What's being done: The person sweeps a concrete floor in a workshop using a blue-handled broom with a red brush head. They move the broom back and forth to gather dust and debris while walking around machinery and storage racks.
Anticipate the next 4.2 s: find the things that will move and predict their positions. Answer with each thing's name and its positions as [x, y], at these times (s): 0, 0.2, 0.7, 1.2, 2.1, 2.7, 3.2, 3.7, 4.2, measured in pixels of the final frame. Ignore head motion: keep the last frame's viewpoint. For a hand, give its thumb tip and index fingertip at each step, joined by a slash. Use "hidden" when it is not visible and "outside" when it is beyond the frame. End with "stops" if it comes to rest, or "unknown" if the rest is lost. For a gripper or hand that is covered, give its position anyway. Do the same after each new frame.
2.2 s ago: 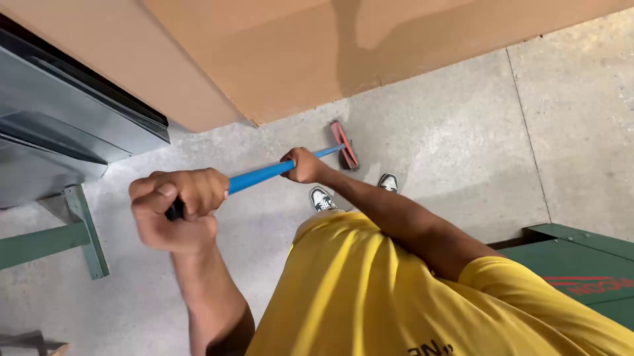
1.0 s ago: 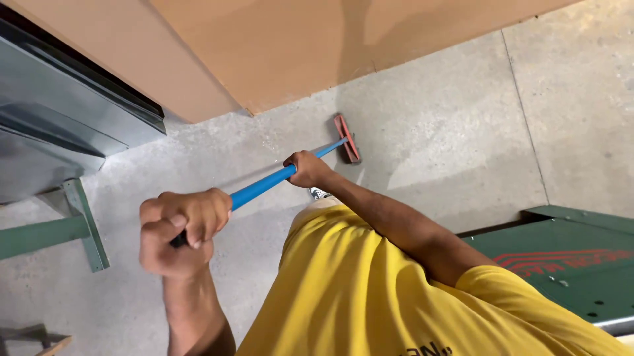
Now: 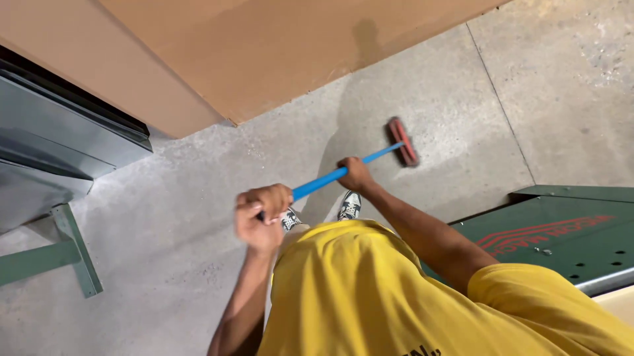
blue-handled broom with red head: [335, 176] [289, 179] [317, 185] [351, 203] [154, 177] [248, 181] [149, 210] [254, 206] [316, 209]
left hand: [256, 207]/[267, 225] [194, 220]/[212, 232] [223, 228]/[228, 247] [276, 209]/[274, 225] outside [143, 234]/[158, 247] outside [103, 262]/[120, 281] [229, 227]/[234, 245]
right hand: [337, 174]/[338, 173] [295, 175]/[294, 173] [327, 186]/[321, 179] [360, 205]/[360, 204] [195, 178]/[200, 177] [269, 180]/[271, 178] [176, 208]/[183, 207] [279, 201]/[279, 202] [330, 209]/[331, 205]

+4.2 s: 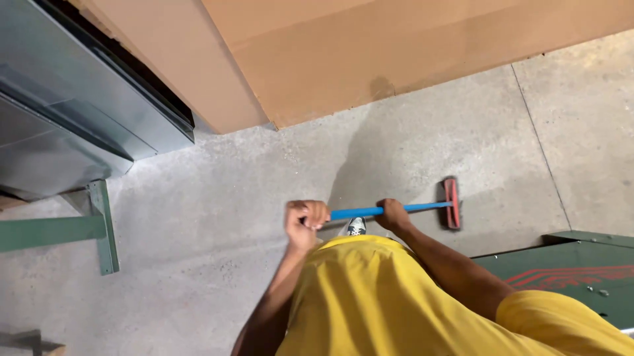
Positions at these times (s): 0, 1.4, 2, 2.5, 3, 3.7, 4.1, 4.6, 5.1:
blue-handled broom with red head: [372, 211] [314, 240] [213, 244] [283, 252] [194, 260] [249, 242] [194, 235] [90, 262] [165, 221]
left hand: [306, 209]/[305, 229] [235, 252]/[236, 270] [69, 274]/[77, 295] [184, 267]/[186, 285] [56, 302]/[62, 326] [158, 317]/[172, 330] [67, 305]/[80, 320] outside [51, 267]/[64, 281]
right hand: [375, 217]/[376, 214] [335, 237]/[336, 235] [250, 238]/[251, 235] [306, 245]/[308, 242] [226, 244]/[231, 247] [274, 227]/[280, 226] [235, 222]/[234, 214] [166, 244]/[164, 239] [211, 204]/[218, 202]

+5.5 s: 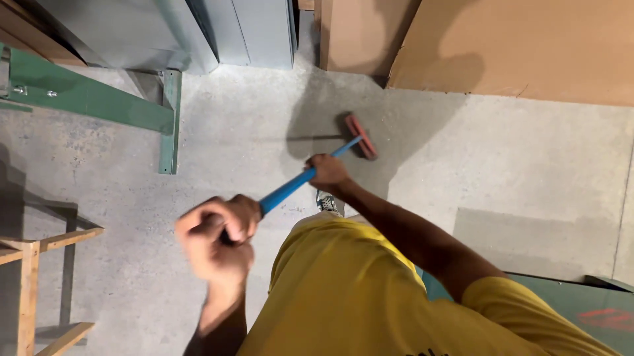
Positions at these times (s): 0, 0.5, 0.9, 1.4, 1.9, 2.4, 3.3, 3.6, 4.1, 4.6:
blue-handled broom with red head: [303, 178] [319, 198] [391, 219] [366, 212] [371, 243] [392, 210] [222, 198] [235, 214] [334, 228] [263, 195]
left hand: [218, 226]/[239, 241] [207, 258]/[220, 276] [334, 220]/[338, 235] [315, 207]/[319, 234] [364, 321]/[369, 336] [346, 258]/[355, 275] [85, 258]/[113, 277] [69, 270]/[97, 289] [280, 212]/[271, 234] [172, 180]/[165, 222]
right hand: [306, 169]/[307, 170] [330, 195]/[327, 191] [397, 224]/[396, 219] [357, 205]/[360, 202] [349, 224]/[349, 216] [386, 190]/[388, 188] [246, 190]/[251, 183] [264, 193]/[272, 207] [349, 229]/[350, 227] [276, 193]/[283, 183]

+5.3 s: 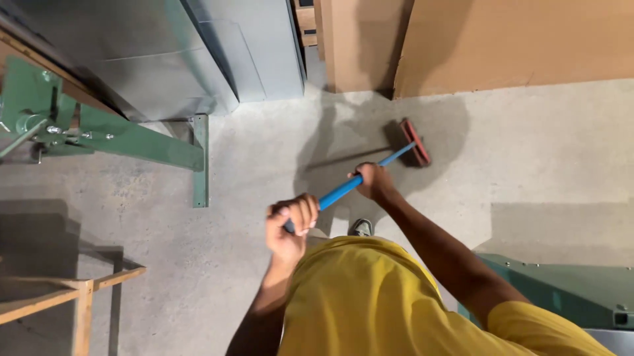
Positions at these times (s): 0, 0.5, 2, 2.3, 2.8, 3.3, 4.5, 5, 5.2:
blue-handled broom with red head: [351, 185] [311, 179] [209, 176] [161, 182] [223, 167] [165, 189] [145, 183] [204, 191] [220, 187]
left hand: [285, 210]/[300, 237] [247, 196]/[259, 224] [118, 199]/[135, 223] [12, 200]/[44, 228] [162, 199]/[164, 226] outside/[36, 258] outside [46, 213]/[72, 239] [109, 197]/[120, 222]
right hand: [354, 178]/[358, 179] [322, 169]/[326, 171] [233, 167]/[245, 175] [196, 176]/[211, 182] [238, 166]/[252, 167] [193, 189]/[215, 196] [183, 179]/[195, 194] [237, 187]/[247, 196] [250, 184]/[258, 190]

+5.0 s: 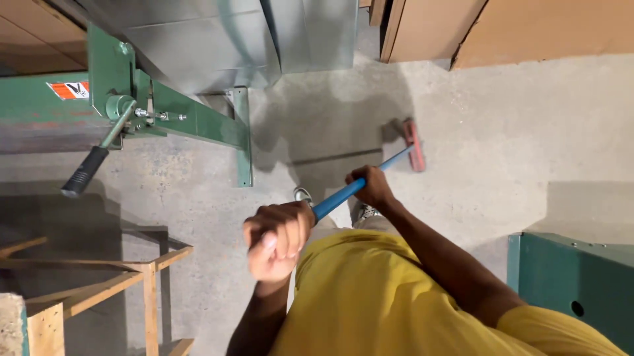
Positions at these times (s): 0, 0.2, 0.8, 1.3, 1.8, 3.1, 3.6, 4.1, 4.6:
blue-handled broom with red head: [352, 189] [343, 180] [187, 175] [217, 168] [220, 164] [211, 169] [155, 120] [325, 105] [338, 138]
left hand: [270, 236]/[282, 261] [270, 202]/[274, 228] outside/[53, 225] [38, 203]/[80, 233] [90, 190]/[110, 220] [71, 149]/[97, 172] outside/[26, 86] [165, 96]/[200, 85] [294, 176]/[297, 181]
right hand: [345, 178]/[356, 187] [346, 172]/[355, 178] [226, 176]/[223, 175] [250, 159]/[262, 165] [243, 157]/[250, 158] [242, 172]/[244, 171] [190, 126]/[190, 122] [294, 100]/[304, 103] [407, 128]/[411, 135]

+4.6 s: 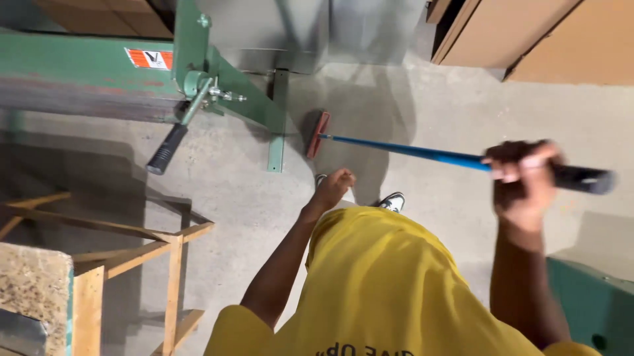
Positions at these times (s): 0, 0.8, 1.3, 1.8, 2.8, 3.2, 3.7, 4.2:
blue-handled broom with red head: [436, 155] [428, 165] [438, 121] [536, 116] [503, 142] [607, 127] [604, 138] [477, 175]
left hand: [352, 178]/[353, 183] [404, 163]/[402, 164] [410, 128]/[408, 128] [497, 129]/[488, 130] [465, 152]/[453, 151] [555, 138]/[554, 143] [550, 146]/[537, 149] [431, 182]/[429, 184]
right hand: [527, 160]/[528, 168] [503, 174]/[520, 201] [540, 141]/[544, 166] outside outside outside outside [592, 159]/[599, 162]

